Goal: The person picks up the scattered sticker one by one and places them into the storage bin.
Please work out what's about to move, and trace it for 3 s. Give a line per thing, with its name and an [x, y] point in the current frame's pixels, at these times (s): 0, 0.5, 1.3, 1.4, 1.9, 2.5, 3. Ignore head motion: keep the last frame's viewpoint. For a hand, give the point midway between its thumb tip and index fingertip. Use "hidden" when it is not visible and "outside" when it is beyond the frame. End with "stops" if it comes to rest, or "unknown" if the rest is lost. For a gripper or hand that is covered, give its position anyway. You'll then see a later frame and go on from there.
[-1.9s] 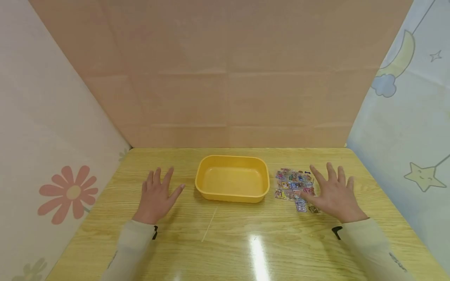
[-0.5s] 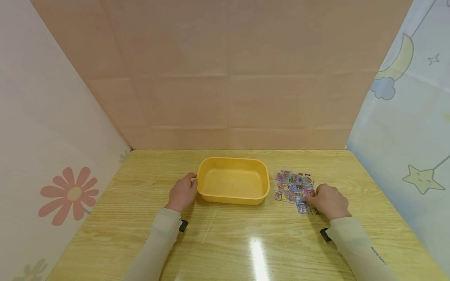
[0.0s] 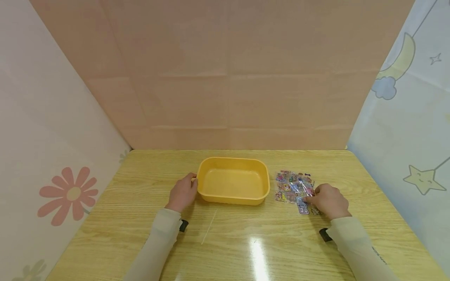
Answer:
clear sticker sheet: [304, 196] [304, 196] [303, 198] [303, 198] [301, 193] [299, 182] [282, 175]
right hand: [315, 203] [314, 198] [319, 195] [320, 195] [320, 189] [321, 175] [304, 168]

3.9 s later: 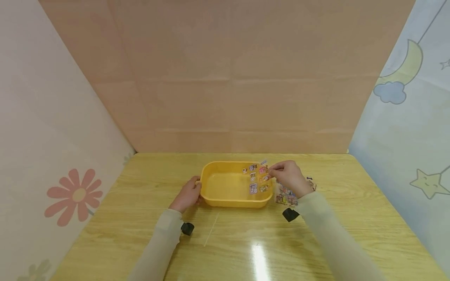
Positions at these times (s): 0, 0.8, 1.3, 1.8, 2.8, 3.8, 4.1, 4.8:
clear sticker sheet: [255, 178] [249, 183] [247, 184] [244, 185] [239, 188] stops
right hand: [273, 171] [264, 176] [262, 177] [261, 179] [283, 175] [310, 189] stops

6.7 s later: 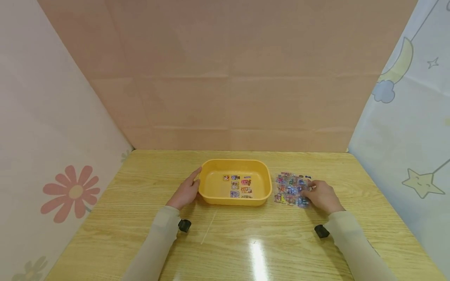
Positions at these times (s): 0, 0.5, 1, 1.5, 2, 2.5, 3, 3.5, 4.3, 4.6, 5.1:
clear sticker sheet: [294, 190] [293, 190] [293, 190] [293, 188] [294, 188] [293, 186] [293, 185] [295, 182] [295, 178] [293, 177] [286, 175]
right hand: [311, 191] [313, 191] [314, 191] [314, 191] [315, 189] [314, 186] [314, 183] [319, 181] [318, 176] [316, 174] [308, 172]

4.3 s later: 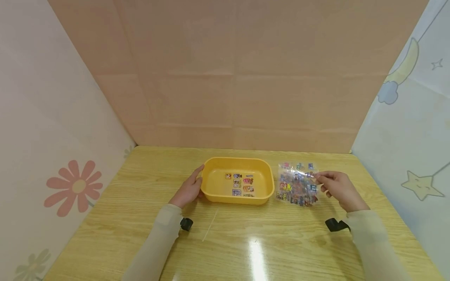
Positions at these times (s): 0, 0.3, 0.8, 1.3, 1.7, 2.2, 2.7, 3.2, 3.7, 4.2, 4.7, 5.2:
clear sticker sheet: [297, 178] [296, 176] [289, 174] [283, 173] [277, 172] [270, 172] [263, 173] [256, 176] [250, 178] [247, 180] stops
right hand: [321, 176] [319, 174] [311, 172] [305, 169] [299, 168] [291, 167] [283, 167] [276, 169] [268, 171] [263, 175] stops

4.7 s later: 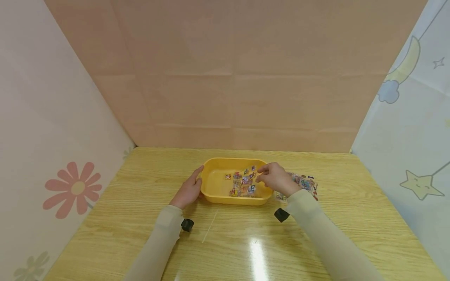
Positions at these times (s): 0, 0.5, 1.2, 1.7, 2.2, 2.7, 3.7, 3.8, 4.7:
clear sticker sheet: [244, 182] [244, 182] [242, 183] [228, 184] stops
right hand: [260, 177] [261, 176] [261, 175] [263, 175] [276, 172] [287, 177] [304, 187] stops

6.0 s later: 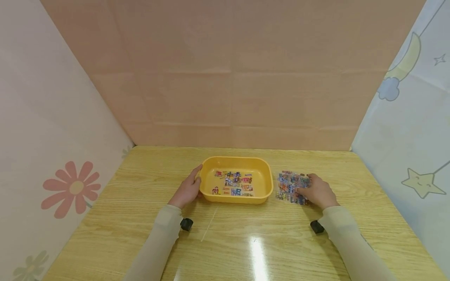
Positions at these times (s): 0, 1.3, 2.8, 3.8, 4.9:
right hand: [309, 184] [310, 189] [312, 187] [315, 185] [319, 183]

